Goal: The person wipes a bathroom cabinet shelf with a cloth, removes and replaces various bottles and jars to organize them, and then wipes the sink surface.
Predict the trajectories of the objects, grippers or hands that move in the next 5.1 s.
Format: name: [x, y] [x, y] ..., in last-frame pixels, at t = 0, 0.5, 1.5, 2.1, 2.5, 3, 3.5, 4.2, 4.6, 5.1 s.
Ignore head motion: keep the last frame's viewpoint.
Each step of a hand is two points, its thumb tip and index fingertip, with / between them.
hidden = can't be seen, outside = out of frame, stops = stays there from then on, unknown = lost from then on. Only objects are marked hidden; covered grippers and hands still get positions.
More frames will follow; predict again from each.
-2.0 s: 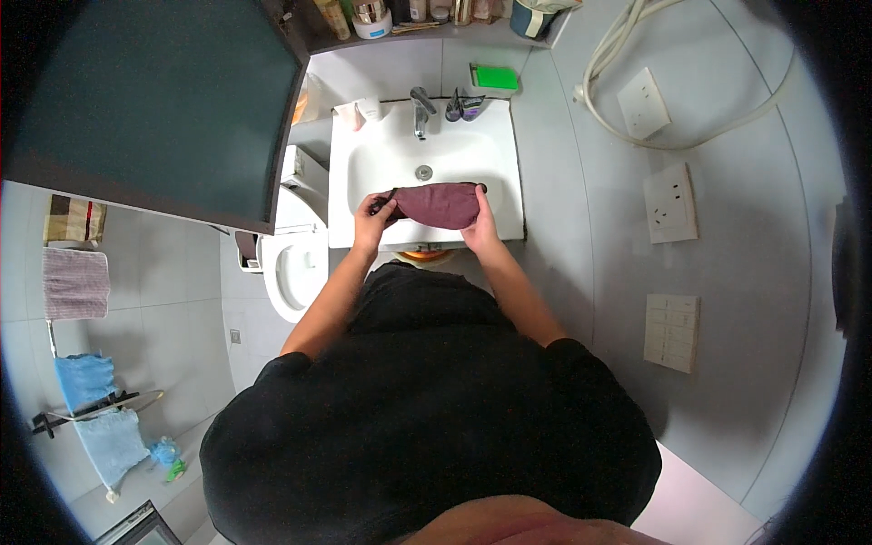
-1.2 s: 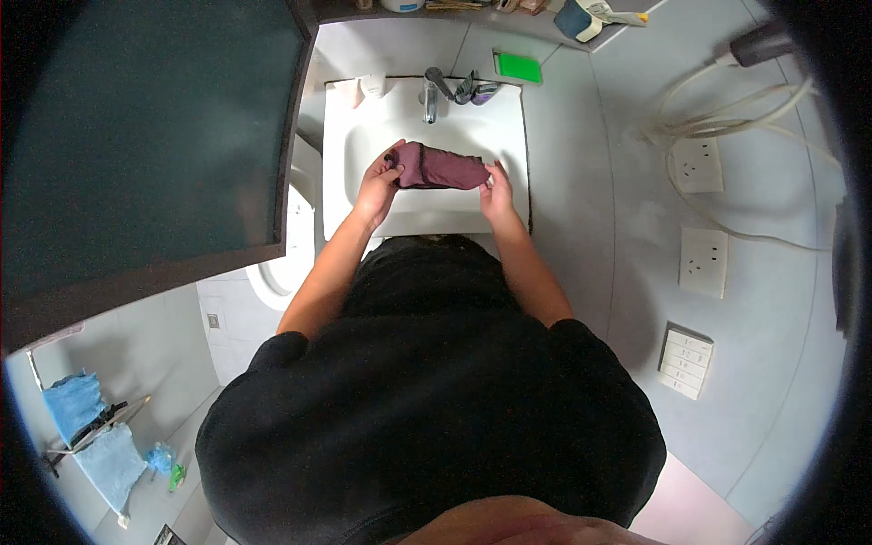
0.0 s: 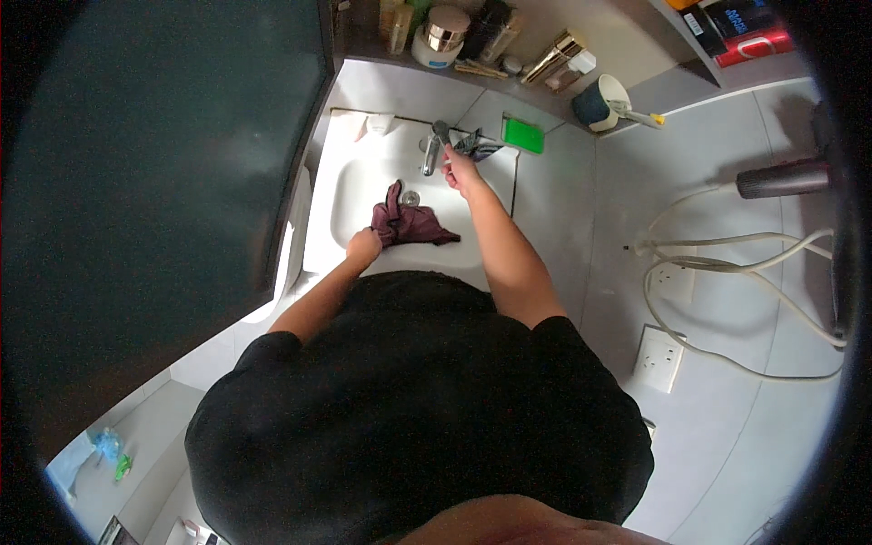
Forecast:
maroon cloth with black trim: [409, 223] [408, 223] [431, 212] [422, 210] [414, 202] [431, 196] [414, 208] [393, 220] [426, 214] [449, 207]
left hand: [378, 233]/[372, 237] [388, 232]/[381, 238] [414, 184]/[422, 186] [423, 186]/[427, 193] [406, 183]/[399, 180] [437, 188]/[437, 190] [405, 182]/[413, 188] [373, 190]/[366, 199] [396, 216]/[384, 206] [453, 231]/[435, 183]
right hand: [446, 144]/[442, 158] [444, 141]/[443, 156] [457, 229]/[450, 232] [432, 208]/[428, 198] [432, 193]/[432, 192] [426, 206]/[434, 200] [417, 199]/[405, 210] [417, 193]/[409, 199] [443, 193]/[441, 206] [438, 194]/[437, 207]

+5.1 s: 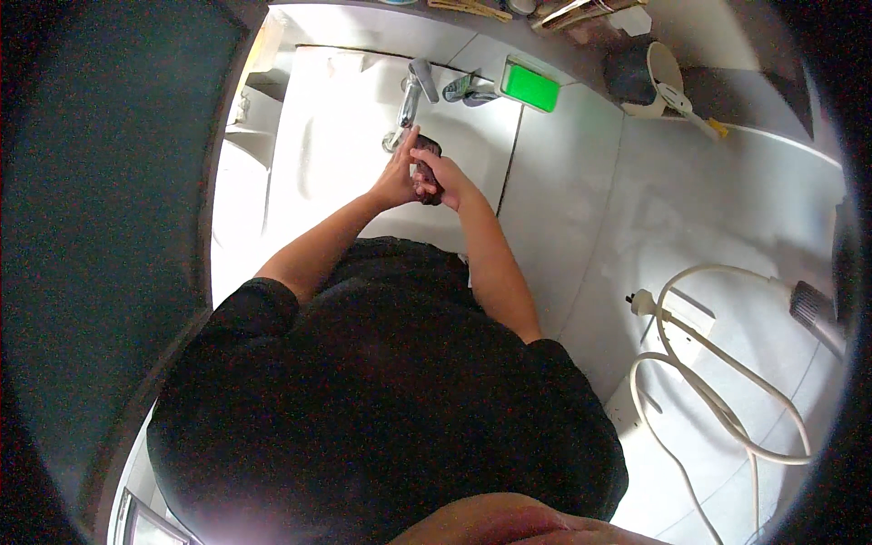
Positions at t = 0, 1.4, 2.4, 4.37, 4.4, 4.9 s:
maroon cloth with black trim: [429, 163] [413, 168] [397, 152] [429, 152] [433, 154] [478, 143]
left hand: [432, 189]/[416, 131] [410, 133]/[422, 145] [404, 123]/[394, 130] [442, 128]/[440, 134] [448, 131]/[446, 137] [487, 153]/[474, 144]
right hand: [417, 148]/[415, 163] [437, 172]/[423, 174] [387, 154]/[397, 157] [416, 160]/[402, 165] [419, 162]/[410, 167] [441, 168]/[449, 171]

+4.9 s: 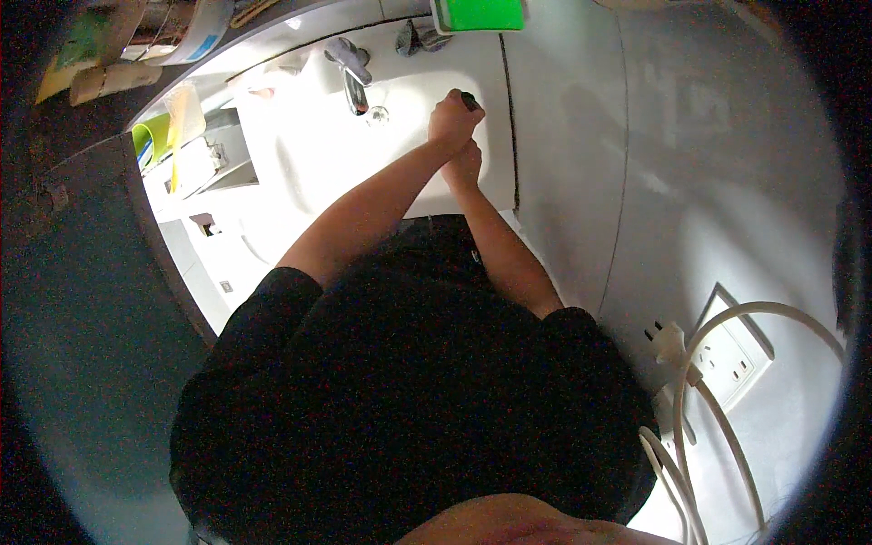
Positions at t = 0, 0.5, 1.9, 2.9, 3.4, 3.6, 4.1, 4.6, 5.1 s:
maroon cloth with black trim: [469, 104] [434, 130] [397, 161] [415, 179] [416, 156] [408, 162] [399, 160] [314, 119] [369, 152]
left hand: [478, 112]/[463, 106] [420, 118]/[402, 110] [393, 177]/[386, 166] [405, 157]/[426, 129] [379, 135]/[398, 125] [374, 144]/[398, 152] [308, 154]/[390, 173] [182, 113]/[186, 85] [401, 186]/[378, 100]
right hand: [437, 142]/[447, 142] [425, 150]/[437, 143] [397, 163]/[406, 152] [408, 164]/[410, 183] [430, 167]/[427, 152] [451, 159]/[442, 150] [389, 190]/[390, 142] [466, 132]/[440, 95] [374, 105]/[393, 126]

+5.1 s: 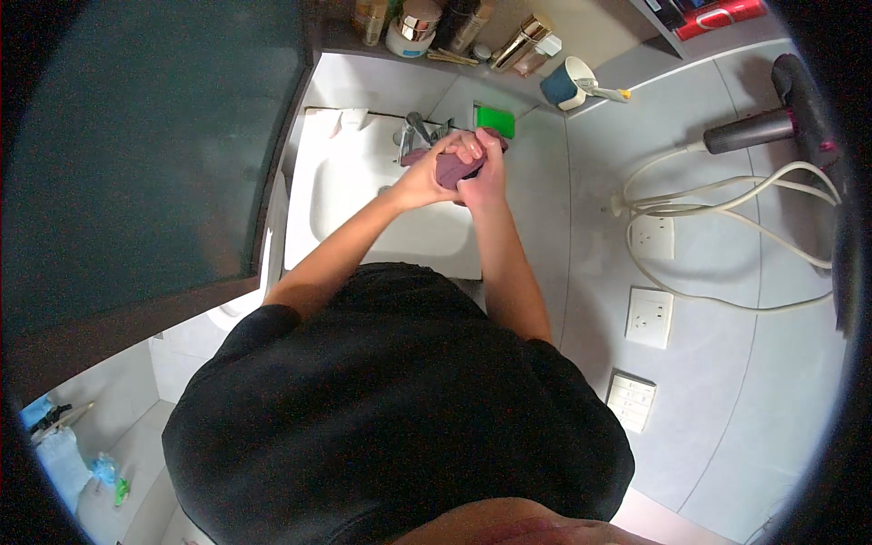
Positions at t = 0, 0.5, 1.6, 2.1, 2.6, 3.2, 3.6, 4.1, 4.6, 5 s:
maroon cloth with black trim: [456, 163] [438, 150] [448, 218] [436, 194] [432, 186] [450, 220] [438, 197] [442, 189] [439, 195] [426, 218]
left hand: [460, 194]/[458, 142] [433, 128]/[462, 114] [434, 206]/[456, 183] [421, 201]/[421, 194] [423, 204]/[419, 201] [434, 193]/[463, 181] [421, 202]/[420, 198] [421, 207]/[419, 198] [420, 213]/[418, 203] [422, 220]/[415, 209]
right hand: [483, 132]/[487, 144] [476, 180]/[459, 173] [441, 213]/[442, 225] [436, 211]/[445, 197] [440, 192]/[435, 176] [441, 201]/[437, 209] [431, 210]/[442, 198] [438, 199]/[443, 173] [435, 207]/[439, 180] [433, 227]/[441, 207]

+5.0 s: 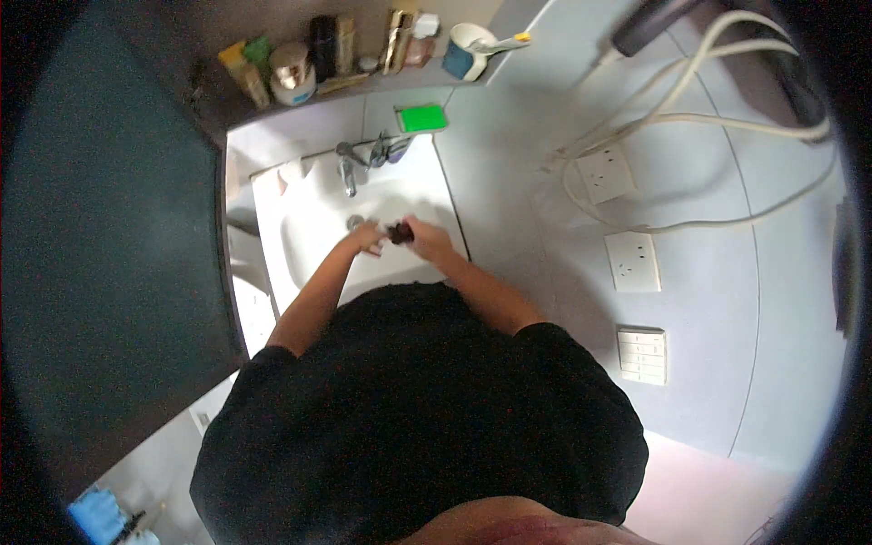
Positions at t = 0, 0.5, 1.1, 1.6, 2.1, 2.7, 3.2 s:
maroon cloth with black trim: [401, 233] [420, 252] [485, 311] [522, 400] [531, 406] [535, 395] [523, 406]
left hand: [398, 236]/[391, 228] [416, 236]/[409, 229] [435, 321]/[453, 301] [503, 399]/[510, 387] [555, 378]/[548, 370] [510, 337]/[524, 355] [534, 345]/[526, 363]
right hand: [410, 239]/[411, 218] [430, 266]/[425, 247] [520, 305]/[507, 302] [559, 382]/[542, 361] [540, 428]/[516, 416] [543, 442]/[556, 421] [556, 443]/[580, 436]

